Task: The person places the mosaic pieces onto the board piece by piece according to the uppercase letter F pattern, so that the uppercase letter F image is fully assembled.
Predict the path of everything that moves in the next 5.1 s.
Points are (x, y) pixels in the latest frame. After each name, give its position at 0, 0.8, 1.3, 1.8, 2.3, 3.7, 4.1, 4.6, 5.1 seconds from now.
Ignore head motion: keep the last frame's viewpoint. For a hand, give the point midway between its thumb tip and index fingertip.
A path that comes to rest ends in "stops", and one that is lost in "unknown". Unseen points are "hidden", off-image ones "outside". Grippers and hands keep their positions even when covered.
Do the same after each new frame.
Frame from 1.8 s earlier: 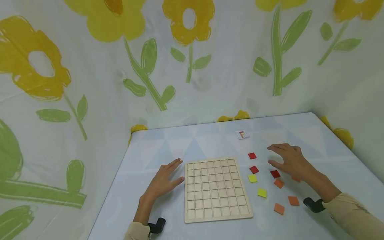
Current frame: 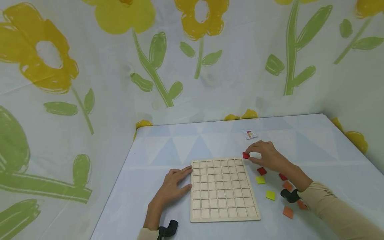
red square tile: (246, 155) (222, 164) (215, 167) (212, 170) stops
right hand: (248, 158) (222, 167) (215, 170) (211, 171) (211, 172) (238, 169) (251, 170) (261, 171) (263, 172)

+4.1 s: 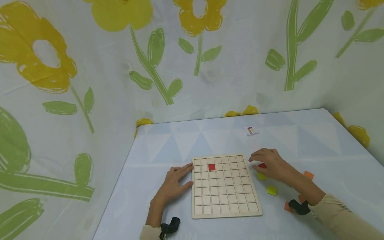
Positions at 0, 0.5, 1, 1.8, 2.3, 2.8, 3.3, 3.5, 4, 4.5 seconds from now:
red square tile: (262, 166) (263, 166) (263, 166) (259, 163) (250, 163) (242, 163) (234, 163) (232, 163) (226, 164) (221, 165)
right hand: (251, 166) (262, 168) (264, 169) (259, 167) (250, 166) (242, 166) (234, 167) (231, 167) (226, 167) (221, 168)

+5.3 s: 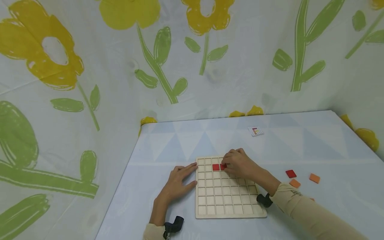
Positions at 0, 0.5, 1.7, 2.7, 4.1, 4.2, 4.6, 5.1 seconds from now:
red square tile: (291, 174) (291, 174) hidden (292, 173) (270, 165) (267, 164) (257, 163) (246, 163)
right hand: (223, 169) (224, 169) (263, 168) (289, 174) (271, 168) (268, 168) (258, 166) (246, 166)

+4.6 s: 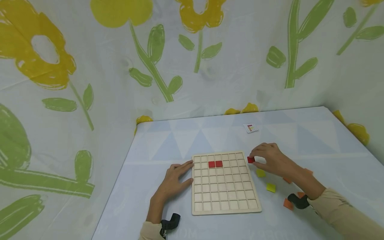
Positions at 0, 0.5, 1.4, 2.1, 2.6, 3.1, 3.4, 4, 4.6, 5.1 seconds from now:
red square tile: (251, 159) (241, 160) (229, 162) stops
right hand: (251, 163) (241, 163) (228, 165) (226, 166) (226, 165) (237, 163) (250, 165) (271, 169) (287, 173) (298, 174)

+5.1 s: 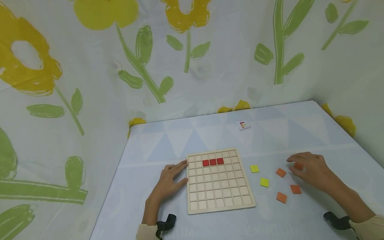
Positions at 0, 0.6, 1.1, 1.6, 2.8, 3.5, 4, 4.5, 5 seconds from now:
orange square tile: (299, 166) (298, 166) (290, 162) (273, 161) (237, 163) (221, 165) (212, 167) (208, 169) (207, 170)
right hand: (290, 168) (299, 170) (292, 167) (274, 166) (237, 167) (220, 169) (211, 170) (206, 172) (205, 173)

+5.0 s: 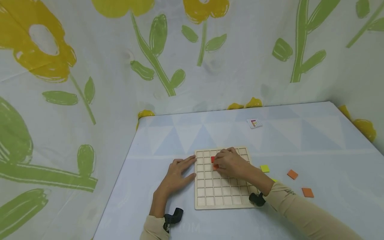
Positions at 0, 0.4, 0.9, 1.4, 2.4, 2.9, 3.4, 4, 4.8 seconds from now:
orange square tile: (292, 175) (292, 175) (292, 175) (292, 175) (292, 175) (293, 173) (292, 172) (274, 167) (248, 166)
right hand: (214, 170) (214, 170) (227, 167) (250, 168) (289, 174) (292, 177) (292, 175) (275, 171) (248, 170)

